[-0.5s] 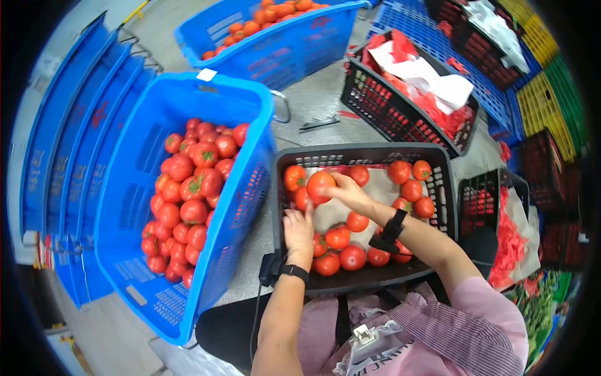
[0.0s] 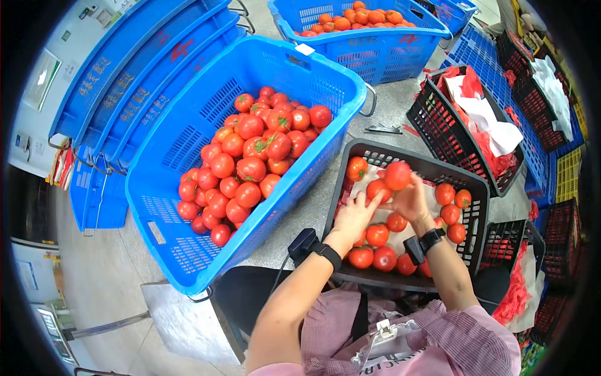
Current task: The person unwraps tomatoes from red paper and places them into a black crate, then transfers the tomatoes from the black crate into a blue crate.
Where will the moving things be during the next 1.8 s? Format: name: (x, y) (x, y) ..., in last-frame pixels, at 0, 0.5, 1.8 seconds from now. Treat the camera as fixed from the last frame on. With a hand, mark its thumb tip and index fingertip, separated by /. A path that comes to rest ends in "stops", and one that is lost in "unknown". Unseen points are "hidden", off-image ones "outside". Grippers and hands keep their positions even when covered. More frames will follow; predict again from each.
red tomato: (398, 175) (256, 132) hidden
red tomato: (378, 191) (235, 159) hidden
left hand: (359, 216)/(379, 190) (251, 184)/(216, 151) (220, 189)/(201, 168)
right hand: (413, 171)/(388, 169) (318, 142)/(309, 135) (323, 146)/(300, 144)

